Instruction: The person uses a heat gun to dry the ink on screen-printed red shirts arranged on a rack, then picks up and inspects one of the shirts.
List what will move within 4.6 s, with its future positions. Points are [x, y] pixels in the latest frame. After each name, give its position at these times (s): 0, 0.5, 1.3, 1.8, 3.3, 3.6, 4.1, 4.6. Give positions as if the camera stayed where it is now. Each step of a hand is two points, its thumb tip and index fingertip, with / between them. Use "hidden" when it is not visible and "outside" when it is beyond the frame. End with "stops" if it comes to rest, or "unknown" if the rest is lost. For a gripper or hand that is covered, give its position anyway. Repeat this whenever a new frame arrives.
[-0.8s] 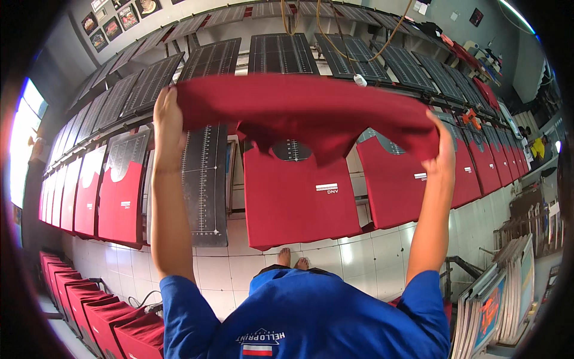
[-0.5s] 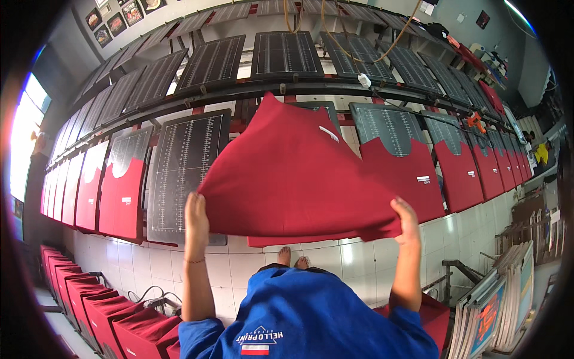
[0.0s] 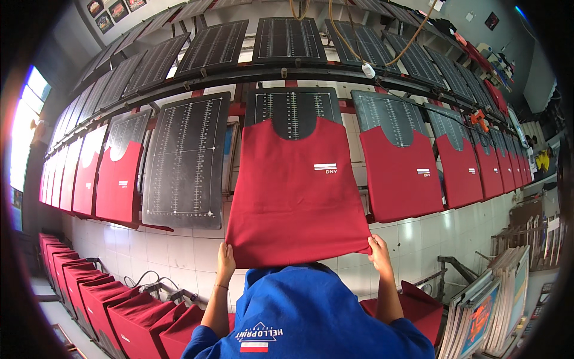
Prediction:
red printed shirt stack: [296, 193] [298, 192] [339, 181] [434, 170] [389, 184] [428, 177] [493, 177] [500, 168]
left hand: [230, 245]/[229, 248] [237, 235]/[232, 232] [190, 221]/[187, 193] [367, 106]/[369, 105] [352, 228]/[352, 229] [384, 215]/[377, 210] [478, 147]/[474, 141] [495, 172]/[485, 160]
right hand: [370, 237]/[368, 239] [364, 227]/[369, 226] [442, 226]/[434, 204] [497, 159]/[493, 152] [434, 206]/[423, 210] [472, 203]/[462, 196] [520, 164]/[517, 159] [522, 172]/[518, 168]

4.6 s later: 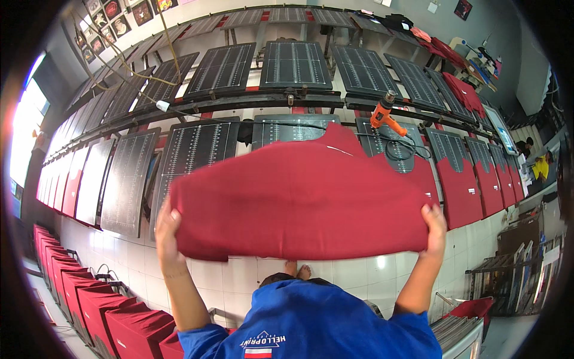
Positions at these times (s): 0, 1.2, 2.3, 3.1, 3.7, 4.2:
red printed shirt stack: [300, 202] [306, 216] [441, 201] [397, 200] [486, 205] [508, 178]
left hand: [176, 209]/[177, 190] [222, 257]/[223, 252] [396, 232]/[389, 220] [354, 236]/[359, 236] [452, 230]/[428, 209] [488, 157]/[484, 150]
right hand: [424, 206]/[417, 196] [382, 250]/[374, 239] [482, 215]/[477, 209] [437, 216]/[426, 220] [509, 217]/[508, 203] [523, 172]/[520, 167]

